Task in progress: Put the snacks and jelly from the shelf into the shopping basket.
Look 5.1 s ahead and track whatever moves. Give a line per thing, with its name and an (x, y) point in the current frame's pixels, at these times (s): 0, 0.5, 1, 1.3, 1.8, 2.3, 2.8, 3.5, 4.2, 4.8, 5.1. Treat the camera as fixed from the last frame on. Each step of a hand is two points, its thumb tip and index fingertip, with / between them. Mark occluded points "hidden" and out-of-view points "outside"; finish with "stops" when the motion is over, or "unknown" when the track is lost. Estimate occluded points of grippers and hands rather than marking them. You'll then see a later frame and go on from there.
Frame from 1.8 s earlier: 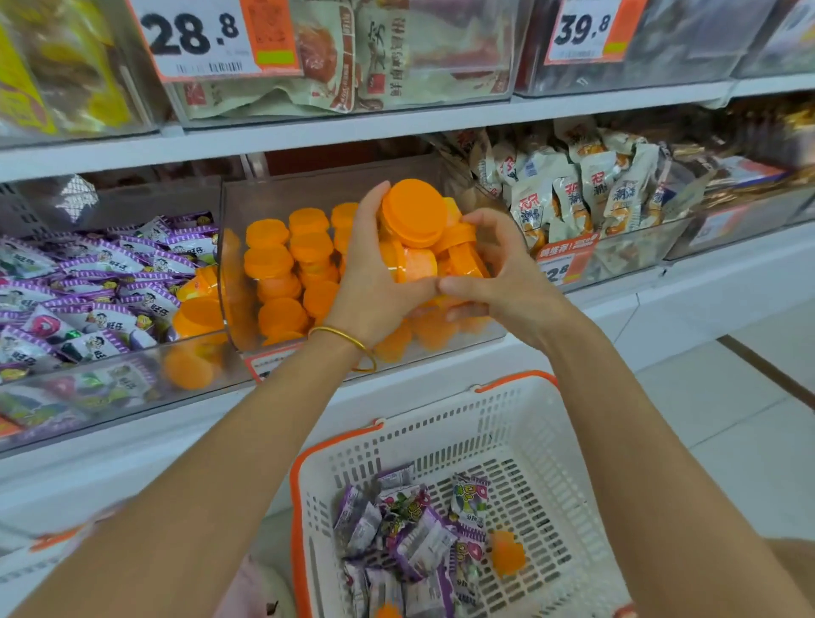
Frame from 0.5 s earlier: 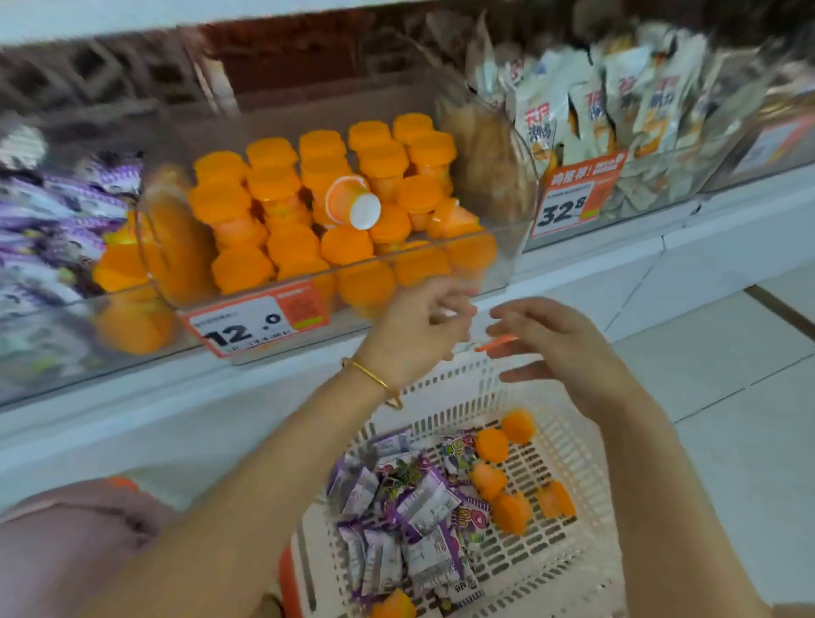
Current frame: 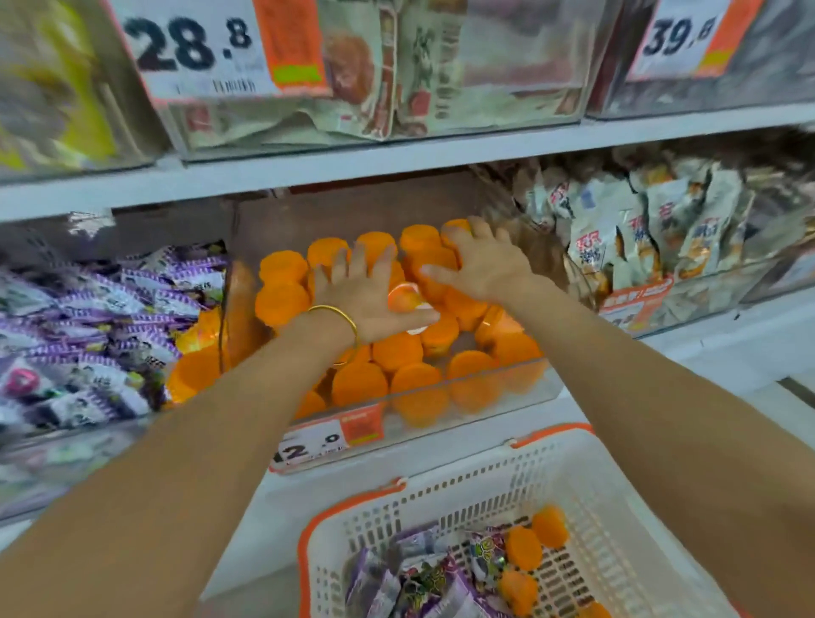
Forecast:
bunch of orange jelly cups: (414, 265) (414, 265) (408, 263) (386, 276) (387, 281) (385, 282) (394, 267) (605, 417) (544, 575) (533, 580) (533, 580)
orange jelly cup: hidden hidden hidden (419, 364) (419, 364) (419, 364) (419, 364) (419, 364) (419, 364) (423, 362) (414, 345)
left hand: (433, 314)/(391, 242) (412, 333)/(403, 264) (390, 342)/(375, 252) (378, 338)/(327, 260) (376, 346)/(325, 261) (380, 336)/(351, 257) (402, 317)/(374, 239) (635, 511)/(601, 385) (543, 600)/(535, 537) (436, 351)/(425, 330) (423, 328)/(413, 314)
right hand: (422, 267)/(446, 229) (413, 290)/(434, 248) (414, 269)/(447, 230) (385, 256)/(422, 242) (383, 254)/(418, 248) (373, 261)/(404, 251) (395, 242)/(417, 239) (685, 430)/(622, 383) (585, 533)/(596, 536) (473, 299)/(476, 277) (441, 299)/(452, 271)

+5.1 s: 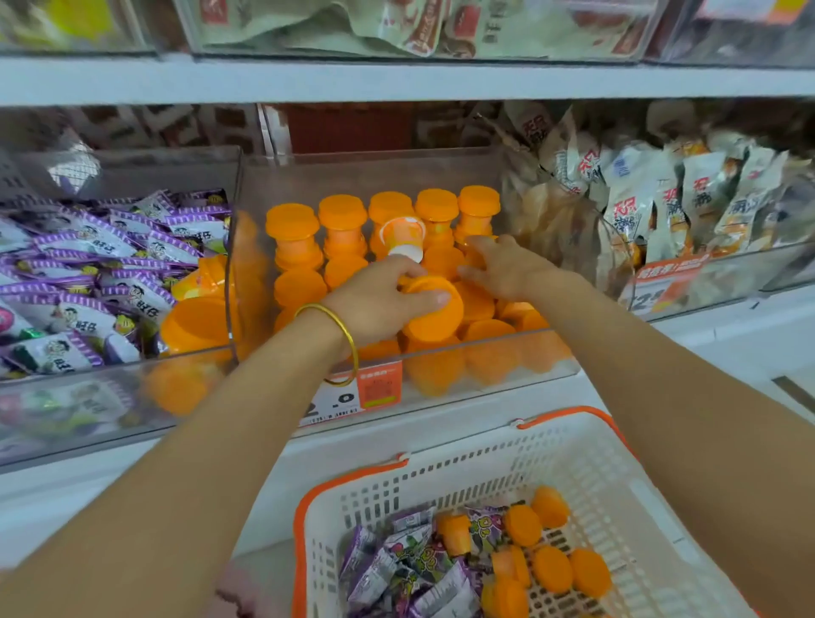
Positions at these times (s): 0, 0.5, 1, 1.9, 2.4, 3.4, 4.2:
bunch of orange jelly cups: (427, 255) (426, 250) (417, 252) (566, 568) (572, 574) hidden hidden
bunch of orange jelly cups: (316, 223) (316, 223) (316, 223) (316, 223) (317, 220) (320, 214) (358, 204)
bunch of orange jelly cups: (458, 210) (458, 210) (458, 210) (458, 210) (457, 212) (453, 214) (438, 196)
left hand: (447, 287)/(434, 274) (406, 235)/(378, 198) (405, 260)/(373, 209) (555, 600)/(524, 523) (568, 547)/(540, 534) (370, 223)/(316, 192) (375, 170)/(333, 174)
right hand: (459, 266)/(470, 238) (431, 275)/(455, 233) (425, 279)/(455, 244) (578, 531)/(595, 532) (607, 553)/(619, 574) (428, 224)/(459, 189) (428, 164)/(438, 177)

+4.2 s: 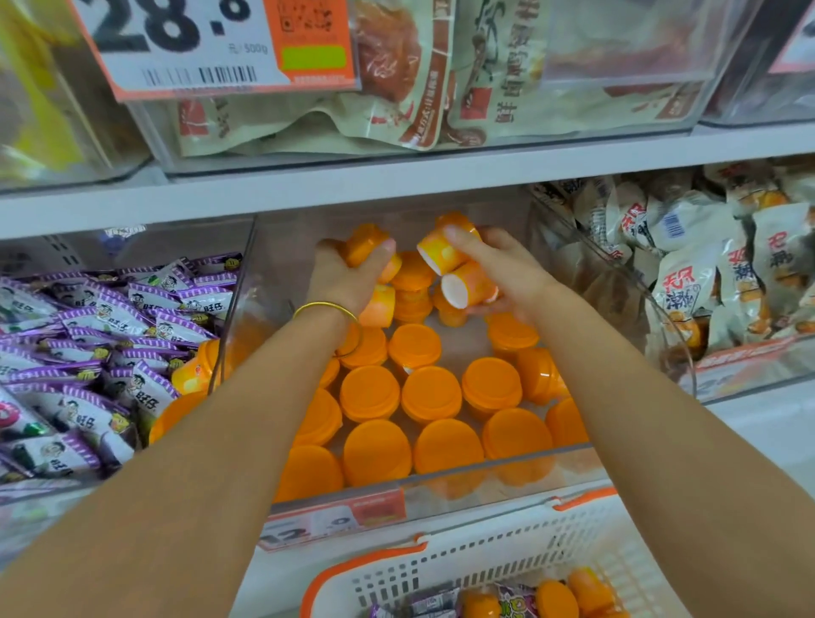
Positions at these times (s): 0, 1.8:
bunch of orange jelly cups: (372, 270) outside
bunch of orange jelly cups: (457, 261) outside
left hand: (387, 238)/(346, 239) outside/(622, 606)
right hand: (444, 230)/(457, 239) (663, 612)/(665, 602)

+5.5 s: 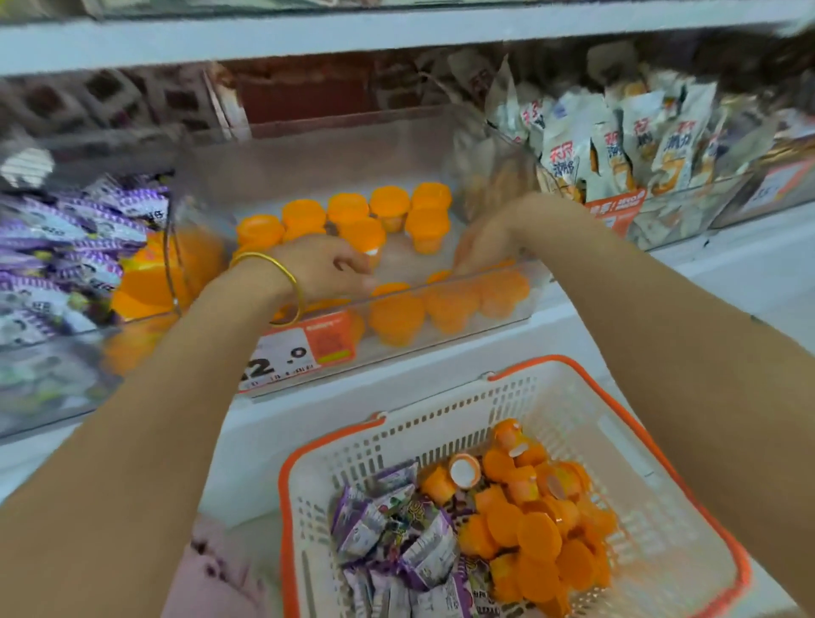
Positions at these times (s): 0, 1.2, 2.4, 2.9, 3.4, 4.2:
bunch of orange jelly cups: (363, 312) (361, 252) (515, 456) hidden hidden hidden
bunch of orange jelly cups: (478, 293) (441, 237) (560, 471) hidden hidden hidden
bunch of orange jelly cups: hidden hidden (266, 288) (266, 288) (263, 310) (319, 285)
orange jelly cup: (427, 229) (427, 229) (427, 229) (427, 229) (427, 229) (411, 263)
left hand: (376, 280)/(374, 272) (376, 264)/(355, 213) (517, 418)/(497, 413) (326, 252)/(311, 233) (296, 330)/(274, 294) (351, 316)/(313, 251)
right hand: (443, 280)/(457, 284) (409, 256)/(432, 205) (583, 435)/(578, 444) (419, 202)/(409, 198) (332, 267)/(304, 225) (399, 279)/(397, 228)

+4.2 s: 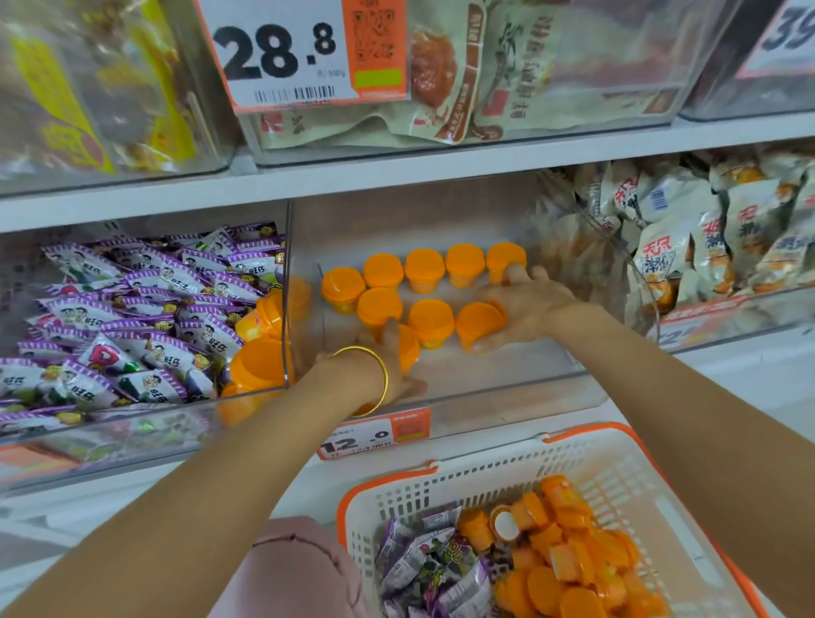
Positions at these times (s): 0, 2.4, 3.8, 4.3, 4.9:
bunch of orange jelly cups: (397, 350) (559, 533) hidden hidden hidden
orange jelly cup: (480, 324) (608, 524) hidden hidden hidden
bunch of orange jelly cups: (368, 289) (368, 289) (399, 318) (402, 314) (406, 309)
bunch of orange jelly cups: (467, 280) (467, 280) (461, 303) (448, 304) (464, 309)
left hand: (424, 383)/(392, 311) (552, 510)/(533, 503) (408, 288)/(388, 275) (435, 358)/(407, 272) (433, 345)/(396, 287)
right hand: (472, 349)/(472, 292) (640, 520)/(648, 516) (461, 291)/(470, 267) (436, 343)/(430, 277) (440, 346)/(440, 299)

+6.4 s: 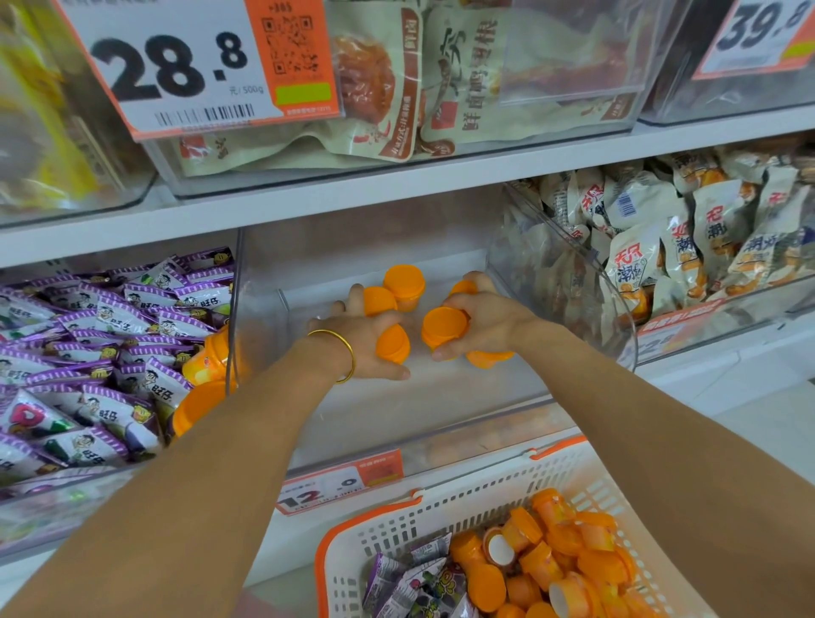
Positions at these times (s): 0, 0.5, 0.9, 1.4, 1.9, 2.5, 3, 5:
bunch of orange jelly cups: (385, 325) (383, 323) (426, 298) (552, 570) (570, 539) hidden hidden hidden
bunch of orange jelly cups: (461, 325) (459, 316) (554, 310) (608, 557) (610, 550) hidden hidden hidden
orange jelly cup: (404, 285) (404, 285) (404, 285) (404, 285) (404, 285) (404, 285) (387, 321) outside
bunch of orange jelly cups: (206, 386) (206, 386) (206, 386) (206, 386) (206, 386) (206, 386) (223, 392) outside
left hand: (406, 375)/(404, 316) (407, 367)/(401, 319) (470, 346)/(458, 265) outside/(575, 544) (580, 572)/(579, 518) (320, 371)/(322, 339) (254, 414)/(236, 323) outside/(468, 593)
right hand: (436, 354)/(439, 312) (431, 341)/(440, 309) (525, 363)/(527, 267) (587, 576)/(595, 541) (624, 558)/(622, 530) (408, 315)/(410, 284) (371, 329)/(375, 306) (475, 597)/(472, 601)

